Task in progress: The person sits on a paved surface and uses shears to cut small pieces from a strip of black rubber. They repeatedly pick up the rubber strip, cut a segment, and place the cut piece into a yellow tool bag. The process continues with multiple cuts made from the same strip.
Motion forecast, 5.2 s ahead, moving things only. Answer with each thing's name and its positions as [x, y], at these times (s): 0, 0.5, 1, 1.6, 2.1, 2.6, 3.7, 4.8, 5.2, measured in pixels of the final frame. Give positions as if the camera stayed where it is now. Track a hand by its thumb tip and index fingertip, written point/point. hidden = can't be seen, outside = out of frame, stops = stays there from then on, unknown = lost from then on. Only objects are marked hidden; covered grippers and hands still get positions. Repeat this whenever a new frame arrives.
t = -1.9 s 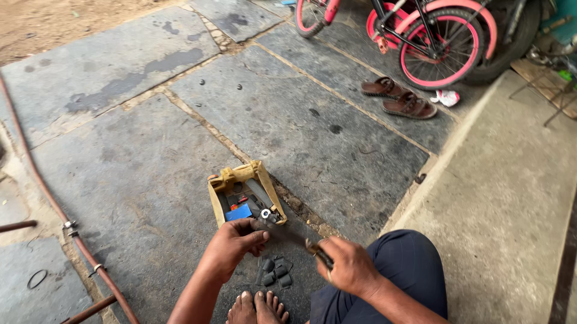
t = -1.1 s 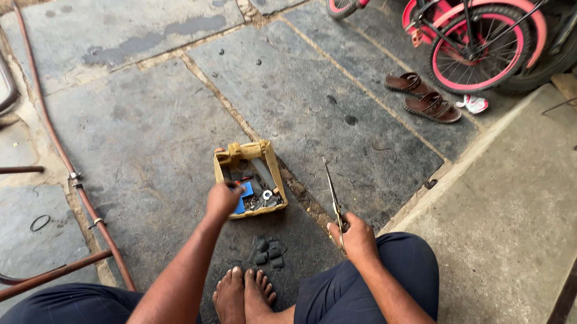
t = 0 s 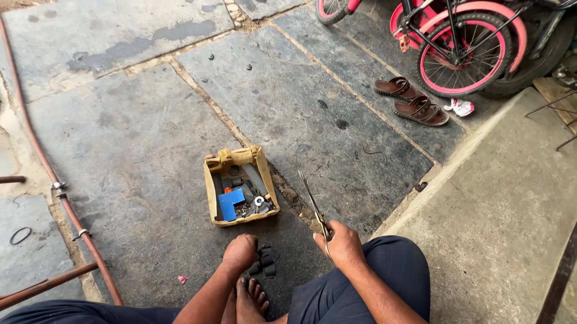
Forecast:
metal shears with brass handles: [318, 215] [309, 221] [288, 249] [286, 248] [284, 248] [286, 250] [293, 248] [286, 249] [287, 252]
small black rubber piece: [255, 244] [265, 215] [256, 220] [260, 224] [259, 223] [261, 222] [265, 215] [263, 222] [264, 221]
left hand: [252, 253]/[253, 250] [263, 219]/[267, 213] [257, 212]/[259, 213] [262, 214]/[266, 216] stops
right hand: [315, 236]/[327, 234] [306, 246]/[320, 244] [285, 279]/[300, 257] [278, 276]/[295, 258] [275, 277]/[291, 260] [280, 278]/[292, 264] [283, 276]/[300, 260] [279, 277]/[294, 264] [283, 276]/[295, 271]

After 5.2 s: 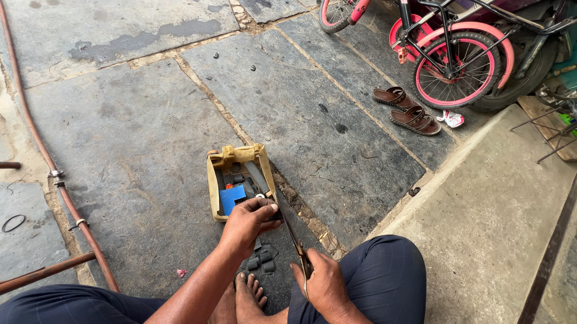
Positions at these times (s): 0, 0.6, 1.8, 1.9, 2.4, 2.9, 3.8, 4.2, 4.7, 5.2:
left hand: [274, 206]/[276, 208] [282, 217]/[282, 221] [269, 203]/[272, 202] [268, 204]/[271, 204] [274, 207]/[277, 210] [274, 209]/[277, 211] [272, 207]/[276, 210] [272, 208]/[276, 212] [272, 209]/[274, 211] [277, 214]/[278, 218]
right hand: [292, 266]/[302, 262] [292, 265]/[305, 248] [293, 264]/[306, 252] [294, 267]/[306, 251] [291, 266]/[305, 251] [286, 267]/[301, 251] [286, 267]/[300, 251] [288, 267]/[301, 256] [292, 267]/[304, 263] [290, 266]/[301, 252]

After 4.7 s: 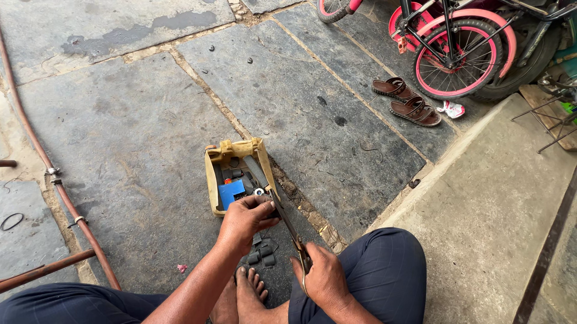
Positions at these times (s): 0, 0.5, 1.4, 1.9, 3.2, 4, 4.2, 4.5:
metal shears with brass handles: [296, 238] [296, 237] [313, 228] [296, 237] [296, 238] [295, 241] [296, 242] [304, 234]
small black rubber piece: [273, 211] [274, 218] [265, 201] [269, 208] [273, 213] [262, 216] [263, 215] [265, 204]
left hand: [271, 203]/[274, 206] [277, 209]/[278, 212] [265, 201]/[264, 200] [267, 200]/[270, 202] [274, 205]/[276, 209] [270, 226]/[269, 225] [270, 223]/[272, 221] [266, 205]/[266, 202]
right hand: [292, 261]/[304, 257] [290, 261]/[302, 246] [305, 249]/[317, 244] [294, 262]/[305, 248] [291, 263]/[303, 251] [302, 260]/[309, 245] [302, 262]/[307, 249] [299, 256]/[310, 248]

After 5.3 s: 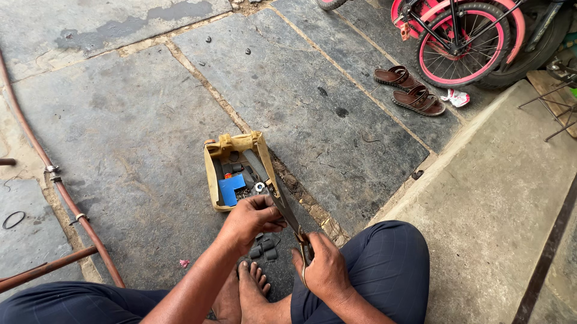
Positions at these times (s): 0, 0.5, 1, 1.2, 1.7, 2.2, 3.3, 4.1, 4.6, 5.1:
metal shears with brass handles: [298, 231] [296, 235] [326, 210] [334, 208] [323, 208] [317, 208] [294, 227] stops
small black rubber piece: [279, 214] [262, 211] [244, 206] [241, 178] hidden hidden hidden hidden hidden hidden
small black rubber piece: hidden hidden hidden hidden hidden [262, 229] [265, 200] [269, 205] stops
left hand: [282, 207]/[283, 210] [273, 218]/[274, 217] [253, 219]/[251, 219] [250, 178]/[246, 176] [258, 225]/[259, 225] [258, 228]/[259, 227] [265, 191]/[267, 194] [271, 196]/[273, 200] stops
right hand: [295, 253]/[305, 241] [302, 254]/[308, 237] [316, 230]/[324, 230] [321, 224]/[327, 225] [314, 226]/[323, 225] [312, 227]/[318, 228] [294, 252]/[305, 233] [288, 251]/[300, 236] [289, 251]/[300, 240] [292, 251]/[302, 245]

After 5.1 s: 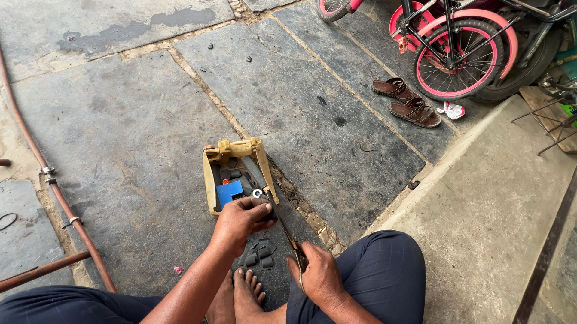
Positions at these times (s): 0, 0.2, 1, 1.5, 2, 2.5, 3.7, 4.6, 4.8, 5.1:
metal shears with brass handles: [291, 240] [302, 229] [290, 239] [291, 240] [292, 243] [291, 241] [302, 235] [291, 239] stops
small black rubber piece: [270, 213] [264, 203] [268, 212] [270, 215] [270, 214] [272, 222] [267, 208] [268, 215] stops

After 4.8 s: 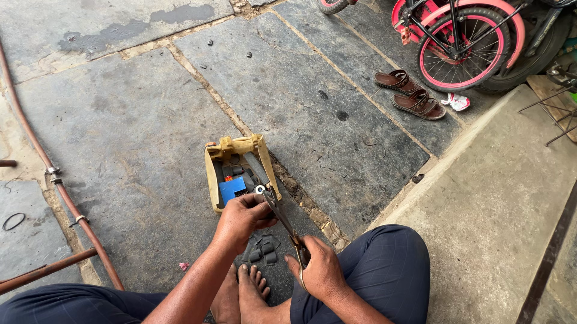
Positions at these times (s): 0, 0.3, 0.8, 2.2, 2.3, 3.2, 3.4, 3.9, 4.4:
small black rubber piece: [270, 212] [270, 212] [272, 210] [258, 205] [258, 200] [265, 203] [268, 207] stops
left hand: [271, 203]/[273, 206] [271, 204]/[274, 205] [269, 202]/[272, 204] [265, 213]/[265, 214] [265, 207]/[263, 208] [264, 195]/[266, 196] [269, 198]/[268, 201] stops
right hand: [287, 259]/[298, 244] [287, 259]/[300, 248] [290, 258]/[300, 250] [298, 256]/[303, 247] [297, 252]/[304, 249] [291, 259]/[302, 245] [291, 257]/[302, 246] stops

